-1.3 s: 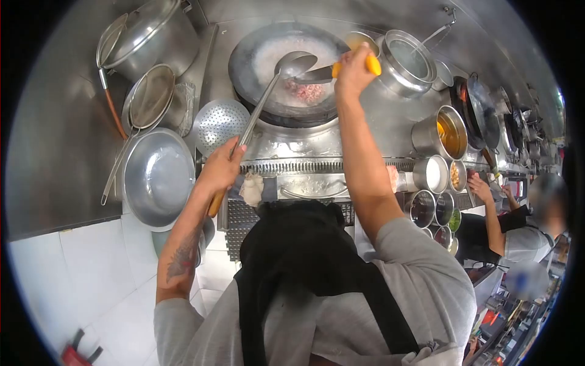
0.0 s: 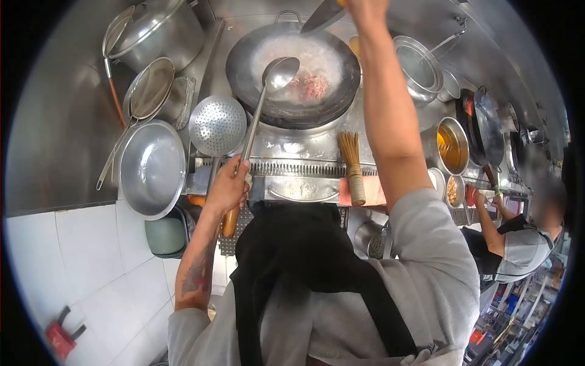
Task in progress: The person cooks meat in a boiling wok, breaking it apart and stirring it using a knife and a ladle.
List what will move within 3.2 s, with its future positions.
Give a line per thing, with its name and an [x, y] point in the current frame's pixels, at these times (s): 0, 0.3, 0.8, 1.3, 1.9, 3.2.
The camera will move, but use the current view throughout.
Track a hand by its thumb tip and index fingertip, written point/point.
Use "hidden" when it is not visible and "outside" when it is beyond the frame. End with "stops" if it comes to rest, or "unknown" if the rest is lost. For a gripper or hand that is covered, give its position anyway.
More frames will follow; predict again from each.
long steel ladle with wooden handle: [255, 124] [244, 120] [266, 119] [258, 115] [261, 125] hidden
knife with yellow handle: [333, 9] [313, 56] [400, 4] [348, 65] [334, 39] outside
left hand: [248, 162]/[249, 159] [238, 161]/[236, 155] [255, 152]/[258, 152] [246, 161]/[243, 154] [256, 169]/[251, 161] [374, 199]/[366, 194]
right hand: outside [312, 10]/[314, 18] unknown

